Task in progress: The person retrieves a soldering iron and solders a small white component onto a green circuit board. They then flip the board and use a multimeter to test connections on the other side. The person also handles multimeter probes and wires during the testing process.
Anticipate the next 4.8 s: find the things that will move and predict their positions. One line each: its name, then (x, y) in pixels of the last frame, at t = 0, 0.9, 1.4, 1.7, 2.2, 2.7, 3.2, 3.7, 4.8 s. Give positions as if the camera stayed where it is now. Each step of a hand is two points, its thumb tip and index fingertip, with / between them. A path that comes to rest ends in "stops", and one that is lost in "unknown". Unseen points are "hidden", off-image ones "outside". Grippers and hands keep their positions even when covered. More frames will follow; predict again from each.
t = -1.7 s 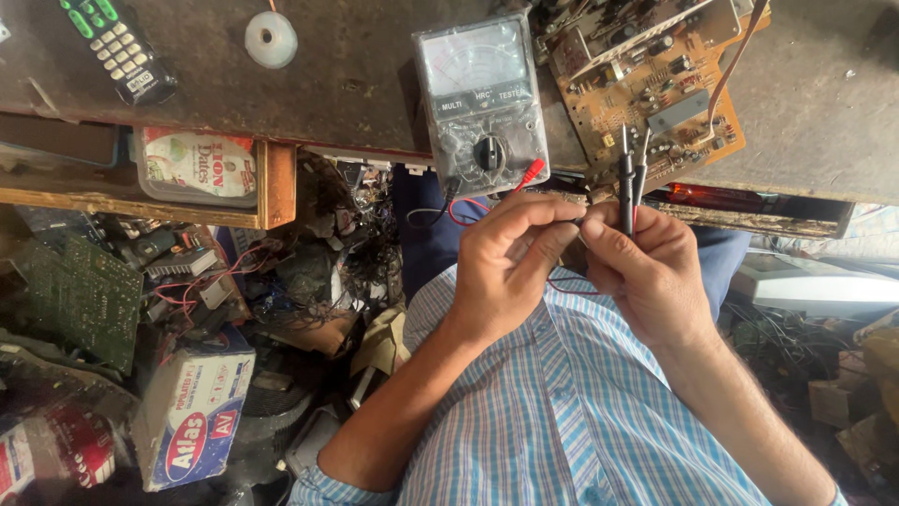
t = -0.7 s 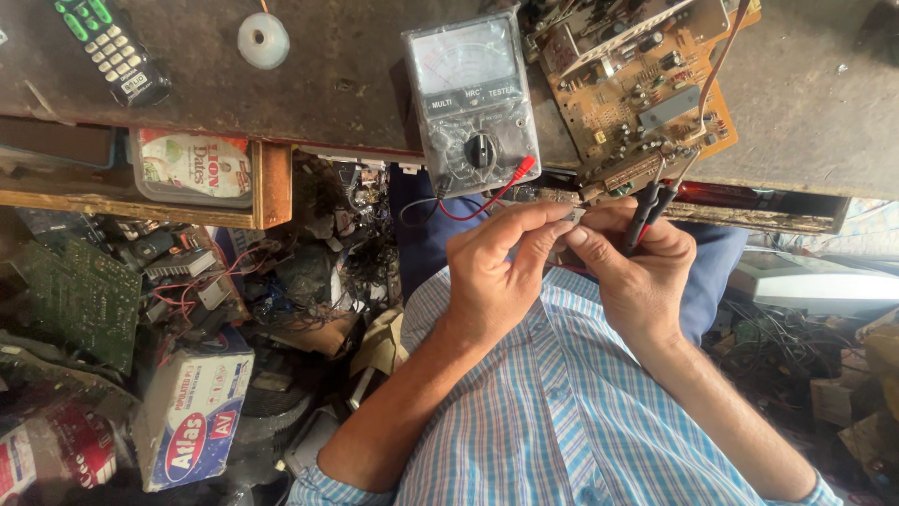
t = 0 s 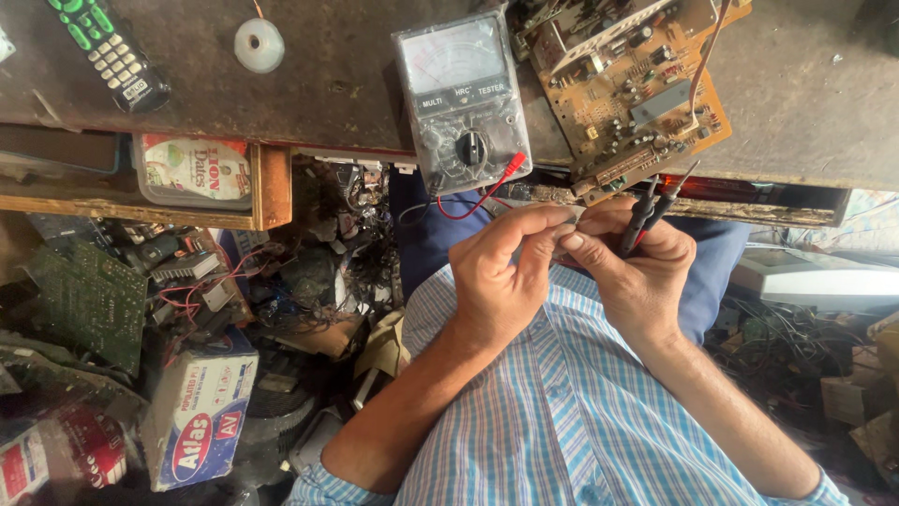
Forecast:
black multimeter test probe: (638, 219) (636, 215) (600, 237) (596, 239) (589, 244) (584, 238) hidden hidden hidden
black multimeter test probe: (659, 209) (663, 206) (618, 215) (614, 227) (604, 235) (604, 234) (661, 231) (586, 234) (560, 219)
tiny electronic component: (573, 221) (563, 197) (574, 221) (575, 225) (575, 220) (573, 215) (583, 224) (579, 221) (554, 213)
left hand: (560, 220)/(560, 208) (549, 205)/(556, 188) (562, 223)/(575, 206) (562, 226)/(577, 213) (559, 223)/(577, 213) (555, 217)/(573, 209) (573, 228)/(581, 212) (568, 223)/(575, 207) (543, 215)/(548, 202)
right hand: (567, 240)/(578, 232) (656, 221)/(621, 197) (622, 250)/(620, 214) (612, 252)/(613, 229) (611, 255)/(623, 220) (609, 250)/(610, 226) (655, 240)/(647, 209) (591, 246)/(594, 230) (559, 231)/(558, 220)

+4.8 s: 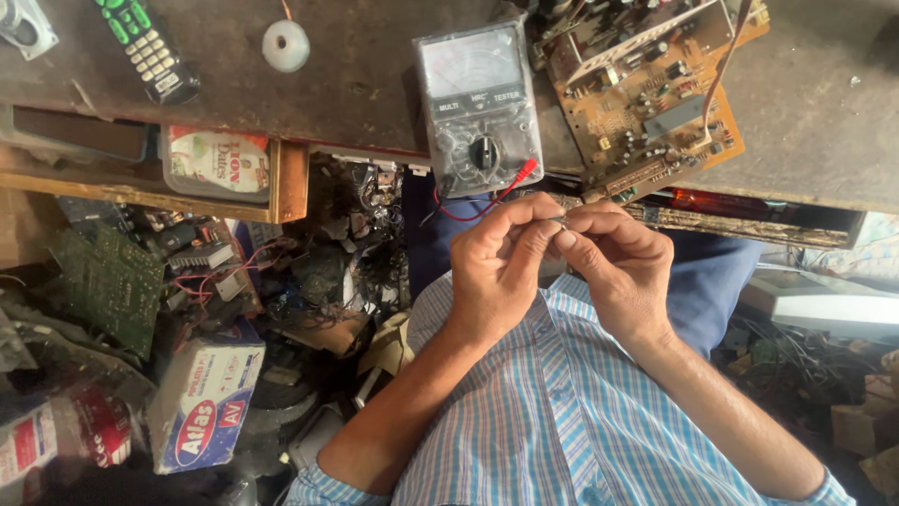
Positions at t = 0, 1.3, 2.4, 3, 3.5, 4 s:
black multimeter test probe: (566, 228) hidden (591, 212) (586, 208) (586, 208) (582, 258)
left hand: (550, 222)/(555, 210) (546, 220)/(549, 207) (553, 240)/(568, 224) (563, 245)/(577, 221) (563, 243)/(574, 221) (549, 222)/(559, 206)
right hand: (565, 239)/(565, 229) (566, 255)/(563, 243) (586, 250)/(578, 243) (589, 240)/(578, 239) (591, 242)/(578, 240) (580, 296)/(578, 287)

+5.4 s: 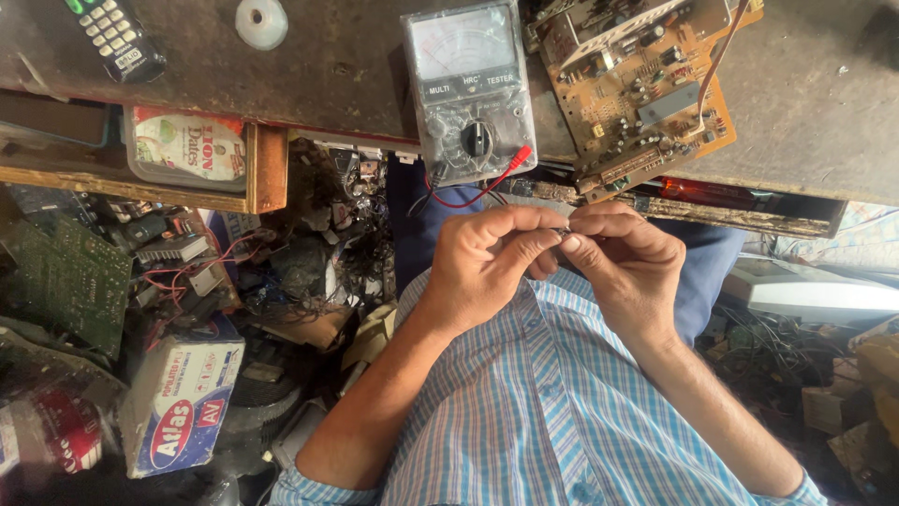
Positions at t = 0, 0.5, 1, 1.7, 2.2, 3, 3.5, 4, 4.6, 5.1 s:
tiny electronic component: (560, 231) (559, 229) (560, 228) (557, 228) (558, 228) (556, 228) (556, 228) (554, 220) (546, 216) (542, 210)
left hand: (553, 232)/(560, 219) (552, 230)/(561, 221) (552, 230)/(563, 222) (551, 230)/(561, 222) (551, 230)/(562, 222) (549, 228)/(560, 222) (549, 229)/(560, 222) (545, 220)/(557, 210) (537, 215)/(550, 204) (530, 213)/(541, 198)
right hand: (568, 243)/(575, 231) (567, 243)/(575, 232) (567, 241)/(577, 230) (564, 242)/(572, 231) (564, 243)/(572, 233) (563, 244)/(572, 235) (562, 243)/(570, 238) (554, 246)/(547, 223) (551, 247)/(550, 234) (560, 244)/(563, 232)

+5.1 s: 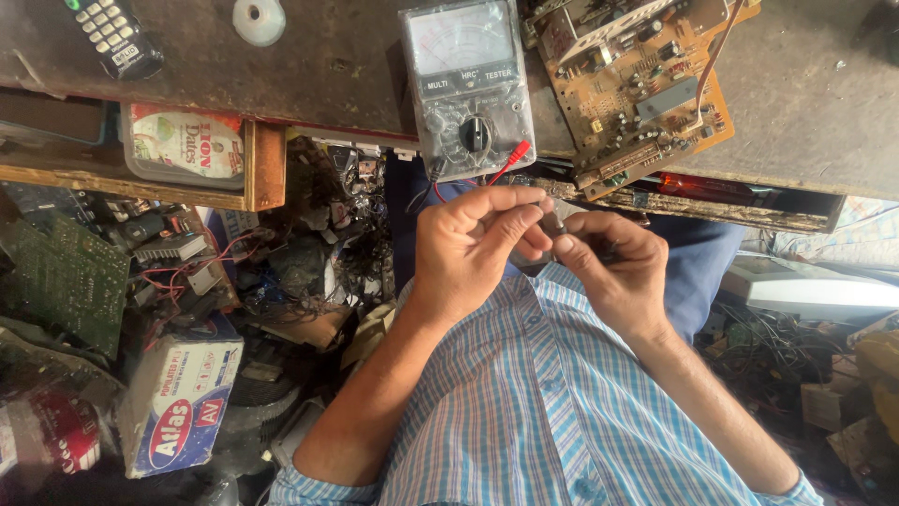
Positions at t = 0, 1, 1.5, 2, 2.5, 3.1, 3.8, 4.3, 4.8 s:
black multimeter test probe: (552, 225) (551, 230) (551, 228) (550, 226) (550, 231) (551, 234) (552, 233) (583, 238) (571, 238)
black multimeter test probe: (560, 233) (559, 234) (559, 234) (557, 230) (556, 234) (556, 236) (556, 236) (589, 240) (579, 241)
tiny electronic component: (542, 207) (527, 193) (535, 195) (539, 195) (543, 199) (548, 205) (549, 204) (545, 200) (554, 212)
left hand: (531, 210)/(541, 195) (518, 193)/(524, 177) (522, 196)/(528, 182) (528, 200)/(533, 183) (533, 208)/(533, 188) (539, 213)/(535, 192) (539, 211)/(538, 190) (536, 205)/(541, 186) (540, 214)/(550, 200)
right hand: (560, 241)/(563, 229) (560, 248)/(564, 248) (561, 248)/(565, 248) (558, 242)/(560, 241) (554, 244)/(555, 240) (551, 243)/(553, 245) (550, 244)/(554, 248) (586, 248)/(590, 240) (580, 254)/(587, 241)

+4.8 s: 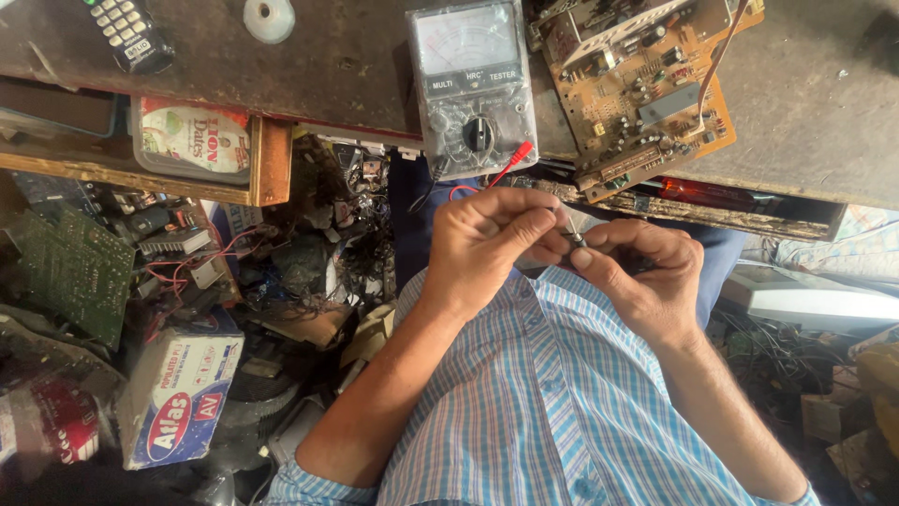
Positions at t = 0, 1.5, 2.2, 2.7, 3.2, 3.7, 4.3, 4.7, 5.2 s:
black multimeter test probe: (572, 239) (536, 252) (541, 253) (542, 251) (545, 240) (565, 246) (551, 248) stops
black multimeter test probe: (580, 242) (551, 230) (556, 232) (555, 230) (561, 245) (594, 203) (644, 192) (581, 225) (565, 229)
tiny electronic component: (555, 212) (537, 230) (544, 228) (546, 226) (528, 206) (554, 218) (550, 219) stops
left hand: (541, 214)/(552, 200) (530, 228)/(541, 224) (536, 228)/(546, 224) (538, 225)/(548, 221) (523, 209)/(536, 204) (541, 220)/(553, 207) (541, 221)/(553, 213) stops
right hand: (580, 255)/(588, 242) (552, 243)/(558, 234) (555, 247)/(563, 236) (555, 245)/(562, 237) (573, 266)/(576, 253) (574, 264)/(590, 249) (627, 215)/(640, 207) (580, 229)/(581, 215) (561, 240)/(565, 233)

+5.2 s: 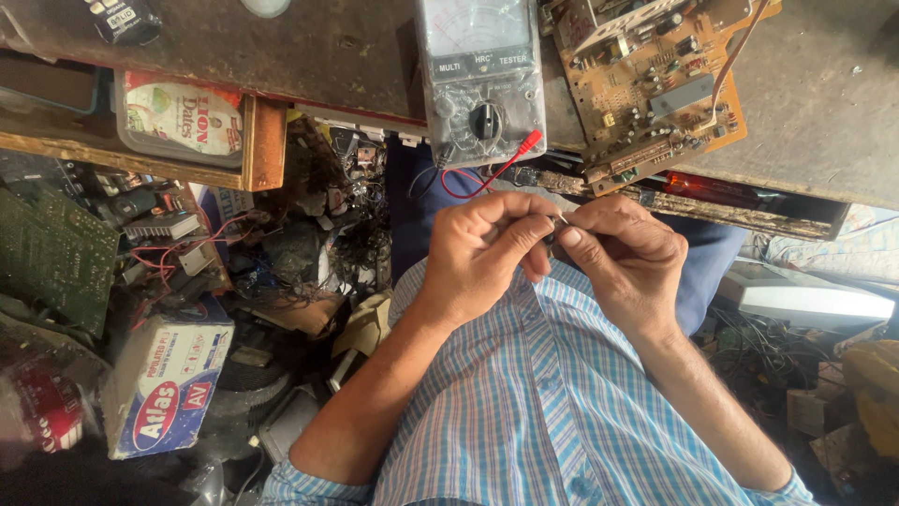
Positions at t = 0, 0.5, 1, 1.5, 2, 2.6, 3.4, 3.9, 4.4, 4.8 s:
black multimeter test probe: (549, 242) (550, 240) (551, 239) (550, 240) (548, 238) (553, 243) (555, 246) (557, 247) (645, 204) (728, 225)
black multimeter test probe: (567, 224) (567, 223) (566, 222) (565, 223) (585, 223) (568, 221) (567, 221) (567, 243) (654, 195) (747, 208)
left hand: (544, 217)/(554, 212) (547, 216)/(558, 208) (548, 213)/(559, 206) (546, 214)/(558, 207) (546, 215)/(555, 209) (550, 218)/(560, 210) (547, 223)/(554, 212) (540, 224)/(551, 214) outside (341, 29)/outside
right hand: (563, 234)/(567, 227) (563, 235)/(572, 227) (561, 232)/(575, 221) (561, 234)/(575, 222) (587, 229)/(601, 219) (568, 234)/(580, 220) (573, 236)/(579, 218) (562, 277)/(564, 260) (634, 247)/(631, 248) (749, 224)/(737, 228)

